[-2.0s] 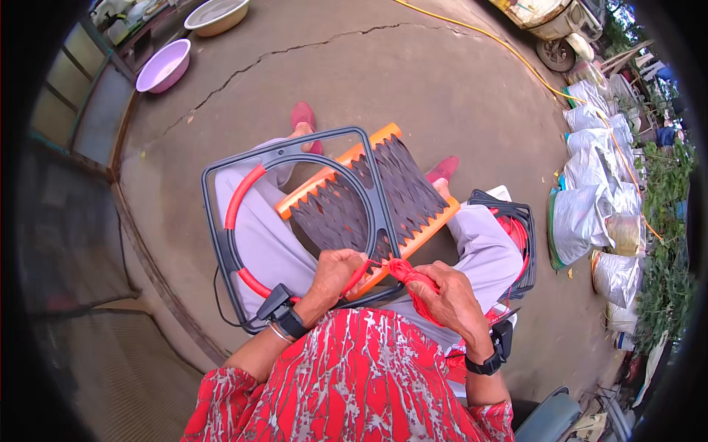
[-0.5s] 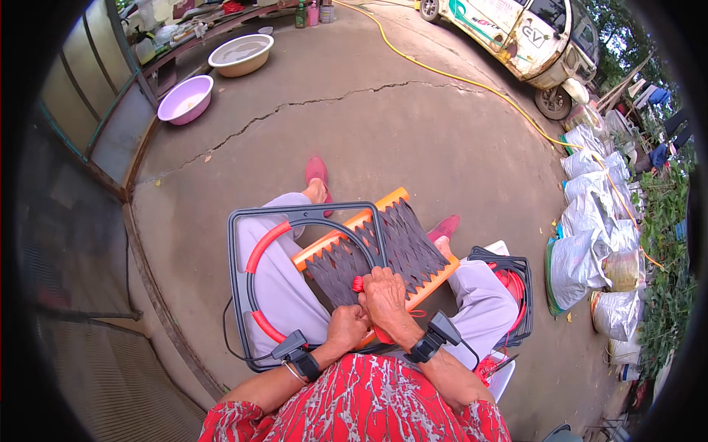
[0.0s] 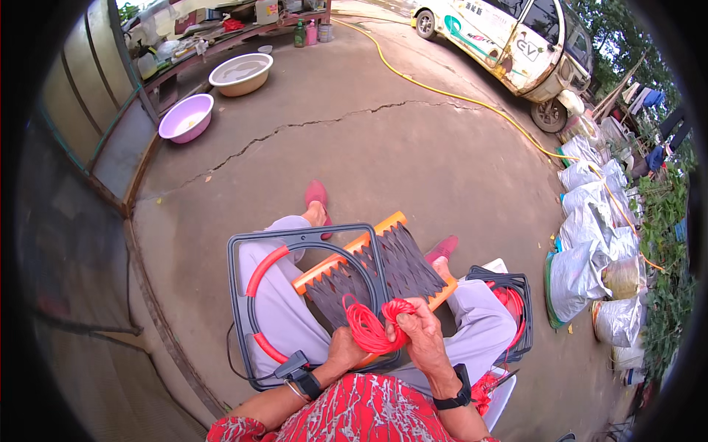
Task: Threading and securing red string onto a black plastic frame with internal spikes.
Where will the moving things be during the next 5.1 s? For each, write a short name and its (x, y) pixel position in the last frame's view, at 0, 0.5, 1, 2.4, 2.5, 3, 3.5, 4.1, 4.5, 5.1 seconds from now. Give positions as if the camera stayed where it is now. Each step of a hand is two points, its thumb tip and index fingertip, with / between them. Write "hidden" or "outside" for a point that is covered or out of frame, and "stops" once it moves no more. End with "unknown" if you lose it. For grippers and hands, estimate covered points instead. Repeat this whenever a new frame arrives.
bundle of red string: (377, 326) (478, 374) (405, 347) (366, 315) (358, 317) (462, 335) (431, 358) (393, 330) (377, 316) (368, 322)
right hand: (398, 318)/(395, 308) (484, 348)/(480, 349) (404, 345)/(407, 328) (363, 316)/(370, 306) (360, 316)/(367, 307) (479, 324)/(470, 312) (424, 347)/(428, 339) (380, 336)/(386, 314) (386, 336)/(391, 326) (367, 312)/(373, 303)

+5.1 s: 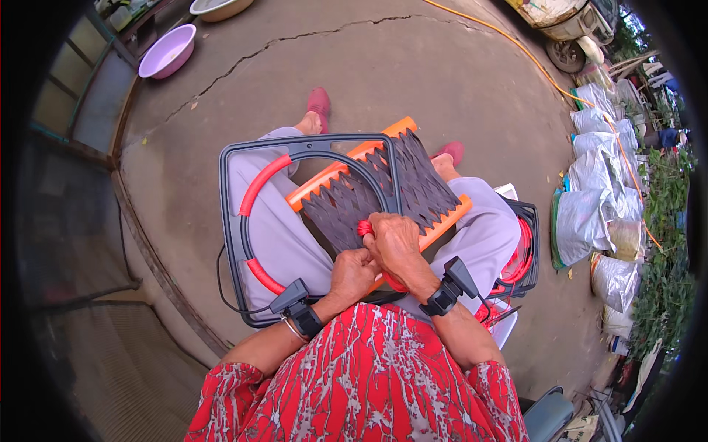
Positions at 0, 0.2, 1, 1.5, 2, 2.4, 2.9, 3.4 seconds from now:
black plastic frame with red-wrapped ring: (312, 229) (313, 228) (307, 226) (315, 222) (321, 221) (323, 217) (301, 213) (301, 224)
bundle of red string: (373, 243) (360, 222) (415, 244) (468, 294) (475, 274) (491, 279) (559, 312) (471, 290)
left hand: (382, 262)/(376, 265) (384, 260)/(378, 266) (376, 254)/(366, 252) (380, 250)/(381, 262) (382, 257)/(384, 265) (386, 255)/(385, 266) (366, 237)/(365, 247) (370, 253)/(369, 262)
right hand: (372, 232)/(379, 221) (360, 220)/(361, 209) (455, 202)/(442, 191) (502, 263)/(495, 252) (517, 270)/(514, 254) (534, 291)/(534, 279) (586, 316)/(586, 302) (471, 281)/(494, 260)

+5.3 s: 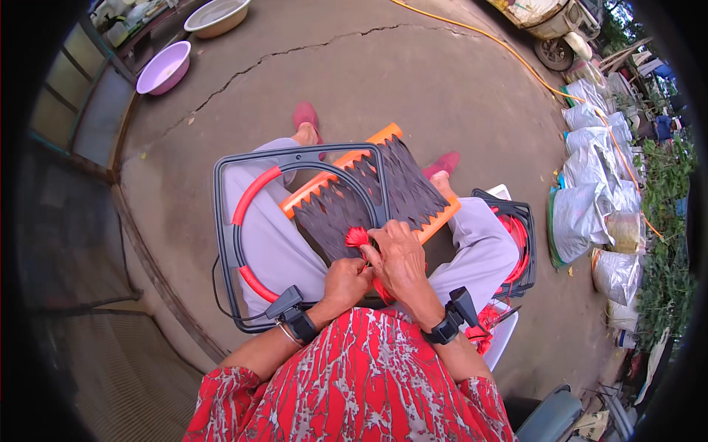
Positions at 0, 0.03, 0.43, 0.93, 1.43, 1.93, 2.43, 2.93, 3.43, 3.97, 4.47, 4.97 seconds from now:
black plastic frame with red-wrapped ring: (305, 236) (304, 236) (301, 237) (289, 236) (291, 233) (288, 234) (287, 234) (293, 237) (296, 235) (294, 239) (299, 234) (301, 232)
bundle of red string: (364, 250) (363, 249) (339, 229) (500, 273) (499, 276) (388, 273) (378, 261) (353, 237) (349, 226) (380, 202) (525, 309) (482, 277)
left hand: (368, 265)/(363, 276) (369, 265)/(364, 275) (374, 267)/(365, 273) (363, 258)/(360, 274) (354, 248)/(361, 259) (358, 254)/(364, 264) (361, 254)/(360, 261) (361, 259)/(361, 269) (367, 257)/(367, 269) (362, 260)/(348, 261) (362, 256)/(362, 259) (358, 256)/(365, 266)
right hand: (367, 251)/(375, 238) (362, 248)/(371, 236) (339, 225)/(345, 217) (530, 233)/(518, 236) (510, 251)/(503, 259) (377, 278)/(379, 266) (383, 273)/(388, 259) (355, 243)/(360, 231) (349, 215)/(346, 208) (406, 172)/(397, 172) (545, 279)/(540, 283) (500, 247)/(489, 250)

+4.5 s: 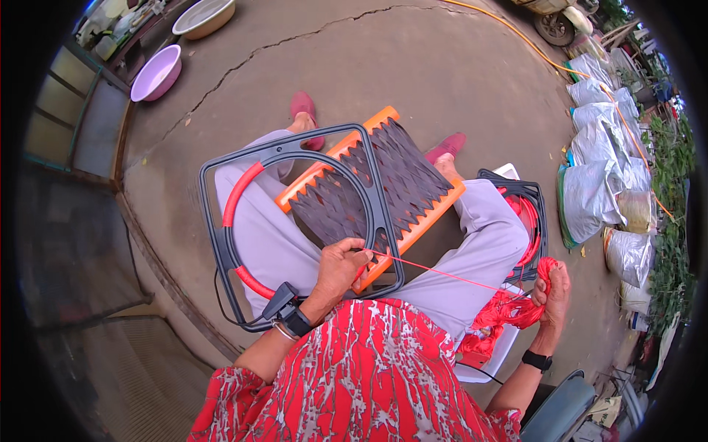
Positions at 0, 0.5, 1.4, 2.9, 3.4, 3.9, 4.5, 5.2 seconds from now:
black plastic frame with red-wrapped ring: (299, 227) (300, 225) (293, 228) (297, 212) (303, 213) (298, 219) (308, 219) (311, 218)
bundle of red string: (537, 296) (491, 264) (381, 251) (346, 220) (373, 186) (531, 306) (496, 317) (489, 310)
left hand: (365, 246)/(365, 248) (360, 246)/(368, 256) (364, 246)/(364, 249) (346, 242)/(349, 244) (349, 247)/(345, 249) (345, 241)/(343, 243) (346, 234)/(348, 241) (351, 244)/(352, 252)
right hand: (556, 264)/(551, 268) (508, 232)/(497, 235) (381, 260)/(385, 240) (322, 219)/(324, 201) (387, 161)/(387, 163) (546, 280)/(531, 278) (513, 292)/(503, 290) (512, 284)/(502, 284)

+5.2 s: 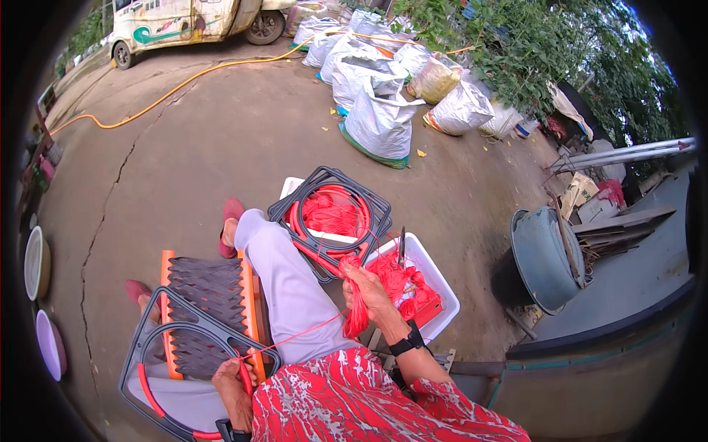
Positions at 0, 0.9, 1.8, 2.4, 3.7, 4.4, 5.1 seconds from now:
bundle of red string: (355, 301) (247, 342) (270, 333) (267, 335) (305, 354) (289, 357) (296, 343)
right hand: (348, 268)/(344, 275) (240, 353)/(232, 340) (253, 346)/(256, 343) (252, 352)/(258, 350) (289, 367)/(282, 360) (281, 362)/(278, 359) (275, 339)/(275, 333)

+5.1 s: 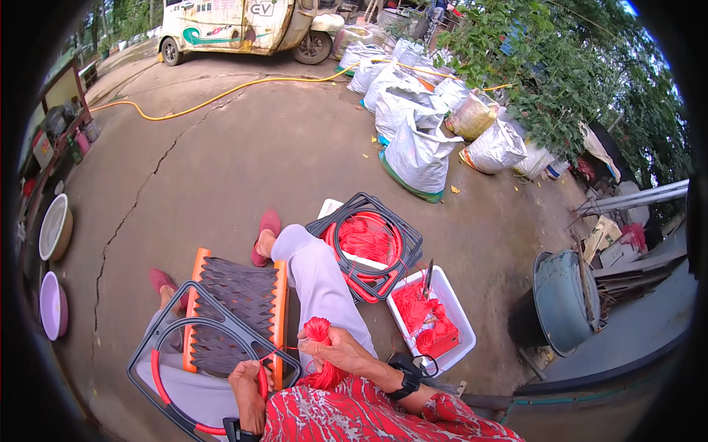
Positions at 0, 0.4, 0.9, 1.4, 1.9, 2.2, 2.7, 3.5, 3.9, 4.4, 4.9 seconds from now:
bundle of red string: (321, 354) (313, 363) (298, 356) stops
left hand: (254, 360)/(258, 365) (253, 361)/(259, 365) (253, 361)/(259, 366) (254, 361)/(261, 365) (257, 362)/(263, 366) (257, 366)/(262, 370) (256, 363)/(263, 367) (254, 359)/(262, 365) (253, 361)/(260, 367) (253, 364)/(260, 367) (201, 305)/(208, 309)
right hand: (304, 346)/(303, 341) (316, 369)/(311, 350) (324, 333)/(318, 293) (431, 182)/(457, 165) (368, 261)/(382, 244) (366, 231)/(373, 225) (287, 374)/(278, 357) (464, 163)/(467, 168) (382, 260)/(391, 255) (342, 289)/(354, 267) (318, 257)/(326, 244)

